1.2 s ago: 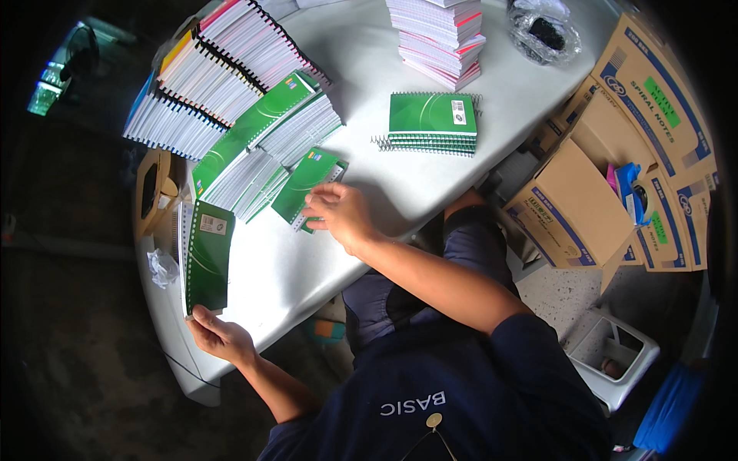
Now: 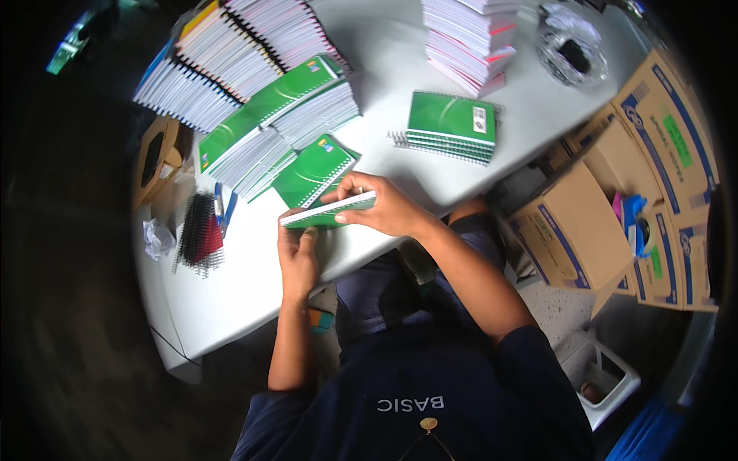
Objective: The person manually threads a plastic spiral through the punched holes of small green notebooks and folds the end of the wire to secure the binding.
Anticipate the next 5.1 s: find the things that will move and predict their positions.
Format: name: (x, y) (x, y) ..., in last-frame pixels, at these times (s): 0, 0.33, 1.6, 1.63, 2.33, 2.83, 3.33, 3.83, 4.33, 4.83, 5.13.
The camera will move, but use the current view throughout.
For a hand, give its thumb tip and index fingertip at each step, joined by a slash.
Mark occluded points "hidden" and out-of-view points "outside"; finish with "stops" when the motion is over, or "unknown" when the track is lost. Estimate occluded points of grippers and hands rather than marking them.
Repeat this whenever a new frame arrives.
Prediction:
small green notebook: (329, 212) (336, 213) (336, 207) (337, 207) (336, 208) (336, 211) (338, 239) (343, 243) (340, 250) (289, 301) (338, 217)
black plastic spiral coil: hidden hidden hidden hidden (277, 214) (288, 212) (282, 236) (285, 231) (272, 226) (288, 215) (297, 209)
left hand: (311, 231)/(304, 213) (217, 219)/(207, 213) (208, 213)/(210, 214) (221, 214)/(227, 218) (276, 214)/(283, 230) (290, 226)/(283, 207) (339, 254)/(258, 221) (363, 299)/(312, 240) (371, 288)/(307, 218) (292, 103)/(237, 83) (293, 149)/(288, 153)
right hand: (341, 220)/(338, 203) (348, 214)/(332, 204) (350, 209)/(334, 195) (350, 208)/(334, 194) (350, 211)/(336, 196) (347, 214)/(334, 202) (346, 243)/(334, 227) (345, 245)/(331, 228) (351, 249)/(330, 231) (300, 310)/(285, 300) (339, 227)/(332, 213)

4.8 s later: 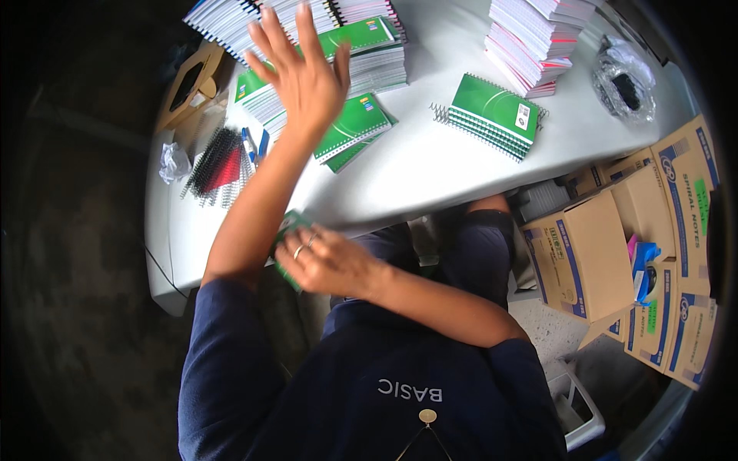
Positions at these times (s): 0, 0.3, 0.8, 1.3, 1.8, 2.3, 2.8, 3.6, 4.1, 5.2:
small green notebook: (293, 244) (363, 172) (372, 188) (359, 207) (369, 185) (368, 174) (367, 185) (372, 177) (370, 172) (497, 108)
black plastic spiral coil: (314, 158) (325, 155) (319, 153) (334, 163) (347, 172) (361, 163) (356, 164) (348, 167) (368, 171) (488, 124)
left hand: (345, 52)/(297, 18) (336, 94)/(329, 99) (389, 237)/(365, 150) (394, 253)/(362, 178) (381, 201)/(380, 148) (376, 119)/(368, 115) (402, 149)/(377, 129) (374, 198)/(380, 162) (381, 185)/(390, 163) (449, 114)/(451, 81)
right hand: (301, 256)/(289, 243) (362, 182)/(358, 167) (373, 194)/(365, 168) (367, 210)/(352, 182) (376, 190)/(365, 174) (362, 177)/(359, 168) (367, 194)/(370, 183) (372, 186)/(365, 172) (365, 185)/(364, 173) (520, 140)/(529, 113)

